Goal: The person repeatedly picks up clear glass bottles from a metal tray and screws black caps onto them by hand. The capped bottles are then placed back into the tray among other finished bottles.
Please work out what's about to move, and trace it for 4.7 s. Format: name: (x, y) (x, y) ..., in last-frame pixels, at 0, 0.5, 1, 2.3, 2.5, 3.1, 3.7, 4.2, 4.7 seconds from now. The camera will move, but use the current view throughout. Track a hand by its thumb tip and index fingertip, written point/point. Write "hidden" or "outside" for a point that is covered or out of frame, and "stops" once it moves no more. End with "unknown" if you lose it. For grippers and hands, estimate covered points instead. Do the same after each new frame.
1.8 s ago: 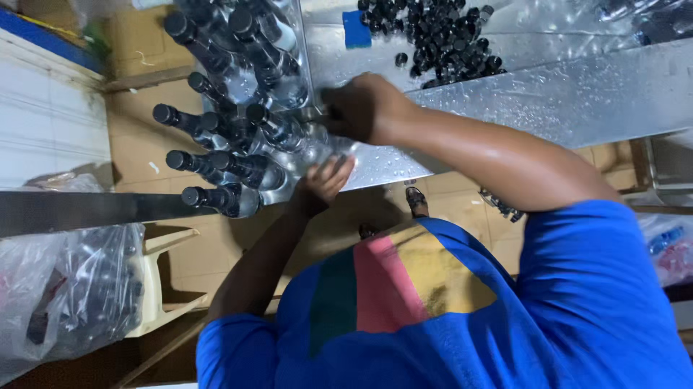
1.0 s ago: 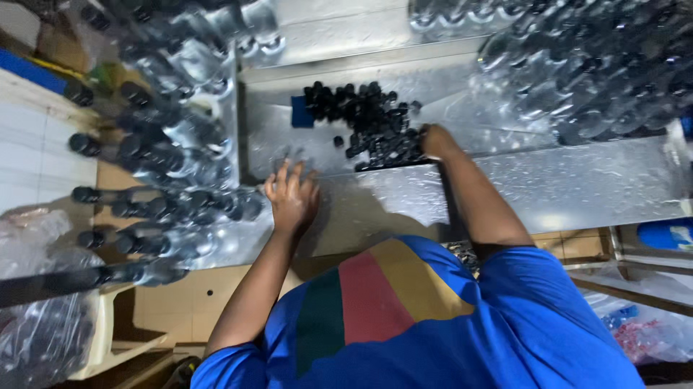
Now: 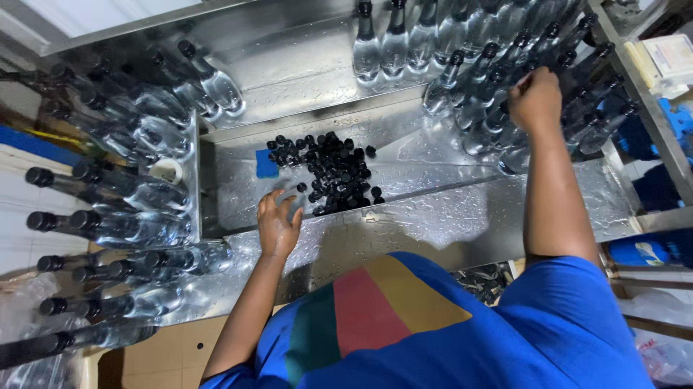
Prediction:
clear bottle with black cap: (522, 146) (511, 154) (324, 199) (234, 293) (234, 303) (174, 306) (165, 295) stops
clear bottle with black cap: hidden hidden hidden hidden hidden hidden hidden (607, 127) (576, 137)
left hand: (303, 209)/(297, 198) (290, 218)/(284, 206) (279, 208)/(300, 207) (232, 335)/(196, 314) (228, 344)/(221, 331) (209, 296)/(166, 304) (209, 295)/(167, 317) (259, 267)/(249, 262) (264, 263)/(260, 257)
right hand: (512, 85)/(522, 81) (506, 108)/(512, 101) (346, 163)/(336, 150) (274, 241)/(287, 252) (277, 257)/(290, 269) (224, 200)/(217, 201) (373, 190)/(372, 185) (561, 97)/(582, 99) (584, 102)/(619, 108)

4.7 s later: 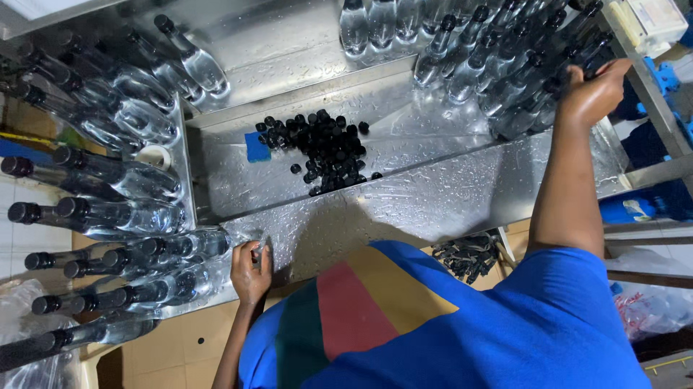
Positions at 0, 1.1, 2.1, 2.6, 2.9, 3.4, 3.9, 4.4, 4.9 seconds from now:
clear bottle with black cap: (568, 99) (440, 142) (256, 251) (166, 307) (158, 336) (159, 321) (152, 329) (149, 339) (223, 316)
left hand: (266, 249)/(260, 244) (270, 240)/(271, 237) (224, 261)/(218, 259) (141, 341)/(134, 351) (202, 342)/(140, 348) (200, 319)/(157, 321) (203, 312)/(142, 318) (186, 330)/(133, 338) (258, 292)/(203, 296)
right hand: (576, 63)/(612, 65) (450, 122)/(452, 104) (272, 196)/(270, 210) (197, 221)/(217, 229) (165, 287)/(197, 286) (137, 295)/(154, 287) (201, 298)/(224, 292) (242, 262)/(247, 259) (265, 228)/(263, 226)

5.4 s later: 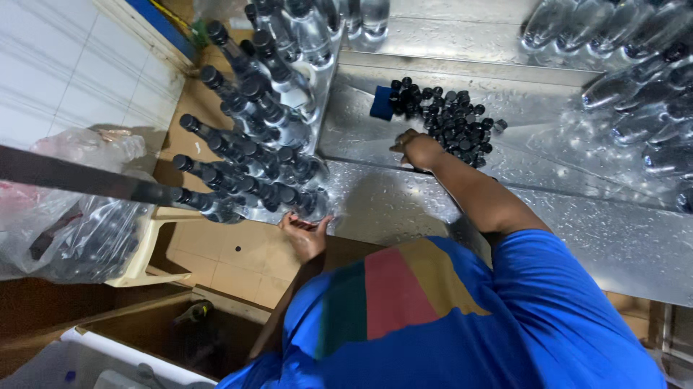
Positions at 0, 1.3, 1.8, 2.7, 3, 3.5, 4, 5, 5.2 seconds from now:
clear bottle with black cap: hidden hidden outside (524, 154) (433, 172) (415, 161) (424, 180) (355, 63) (353, 66)
pile of black caps: (453, 121) (497, 124) (530, 138) (524, 140) stops
blue square pad: (382, 103) (420, 109) (487, 137) (479, 138) stops
left hand: (337, 214)/(284, 207) (479, 107)/(465, 80) (510, 123)/(507, 117) (432, 156)/(439, 163) (399, 152)/(405, 158) (377, 145)/(375, 142) (415, 225)/(416, 202) (405, 185)/(377, 155) (404, 186)/(376, 155)
right hand: (393, 165)/(391, 152) (487, 173)/(478, 160) (629, 143)/(628, 136) (566, 151)/(572, 151) (487, 165)/(485, 151) (466, 136)/(466, 162) (458, 176)/(465, 166) (344, 74)/(369, 43) (410, 88)/(417, 71)

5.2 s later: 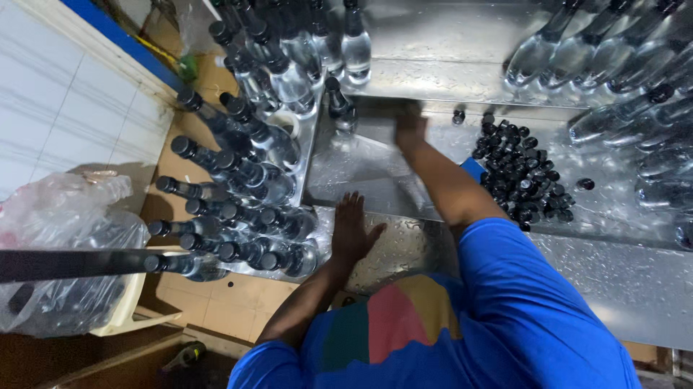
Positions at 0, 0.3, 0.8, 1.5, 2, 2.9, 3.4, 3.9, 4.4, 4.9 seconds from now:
clear bottle with black cap: (536, 51) (536, 51) (539, 42) (417, 174) (403, 185) (414, 212) (399, 201) (320, 136) (325, 127) (325, 127)
left hand: (395, 226)/(366, 194) (395, 226)/(366, 197) (393, 220)/(364, 193) (363, 172)/(376, 175) (369, 173)/(370, 181) (415, 247)/(409, 226) (384, 249)/(413, 252) (388, 267)/(359, 210) (384, 266)/(357, 210) (377, 268)/(347, 210)
right hand: (398, 125)/(404, 107) (473, 116)/(469, 118) (555, 12)/outside (473, 144)/(472, 143) (468, 189)/(465, 181) (453, 190)/(472, 211) (401, 162)/(427, 182) (284, 123)/(298, 113) (436, 222)/(448, 205) (626, 151)/(646, 95)

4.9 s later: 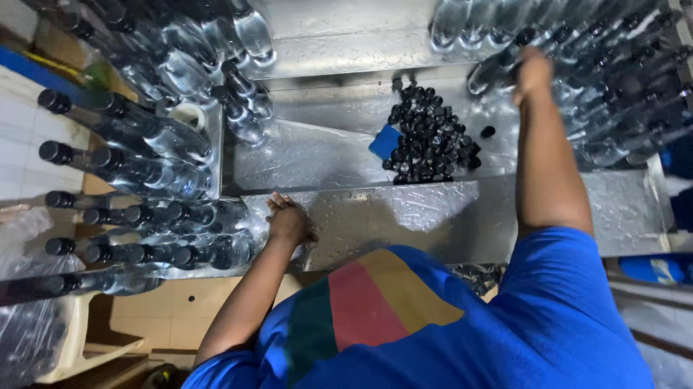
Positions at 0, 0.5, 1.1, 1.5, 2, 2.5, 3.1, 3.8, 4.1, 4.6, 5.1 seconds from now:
clear bottle with black cap: hidden (519, 76) (347, 167) (340, 185) (326, 176) (324, 183) (231, 151) (221, 143) (239, 148) stops
left hand: (322, 247)/(282, 197) (320, 248)/(282, 196) (300, 156)/(310, 152) (304, 173)/(312, 194) (289, 168)/(292, 186) (319, 213)/(325, 206) (312, 230)/(293, 205) (309, 232)/(291, 212) (311, 232)/(294, 212) (306, 232)/(296, 213) (302, 230)/(290, 213)
right hand: (515, 96)/(522, 43) (497, 36)/(517, 24) (400, 135)/(383, 138) (384, 178)/(393, 151) (382, 136)/(391, 153) (339, 136)/(356, 153) (194, 143)/(200, 121) (170, 117)/(172, 80) (238, 177)/(244, 132) (354, 161)/(356, 158) (486, 139)/(480, 138)

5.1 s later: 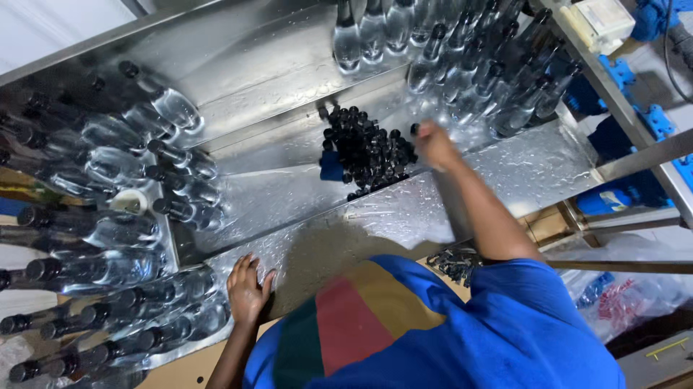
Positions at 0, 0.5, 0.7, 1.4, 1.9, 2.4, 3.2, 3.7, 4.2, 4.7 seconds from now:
clear bottle with black cap: (476, 97) (479, 97) (474, 104) (288, 235) (273, 238) (285, 239) (215, 232) (243, 168) (258, 158) (210, 143)
left hand: (277, 271)/(261, 259) (278, 265)/(265, 254) (278, 253)/(267, 240) (246, 238)/(256, 232) (223, 235)/(240, 238) (293, 292)/(304, 278) (250, 263)/(266, 258) (273, 205)/(247, 192) (236, 215)/(188, 228) (236, 212)/(192, 228)
right hand: (415, 135)/(409, 136) (488, 68)/(493, 55) (488, 68)/(486, 57) (323, 208)/(317, 196) (308, 232)/(316, 207) (276, 189)/(305, 199) (237, 268)/(237, 239) (296, 178)/(294, 168) (237, 157)/(261, 161) (207, 155)/(210, 123)

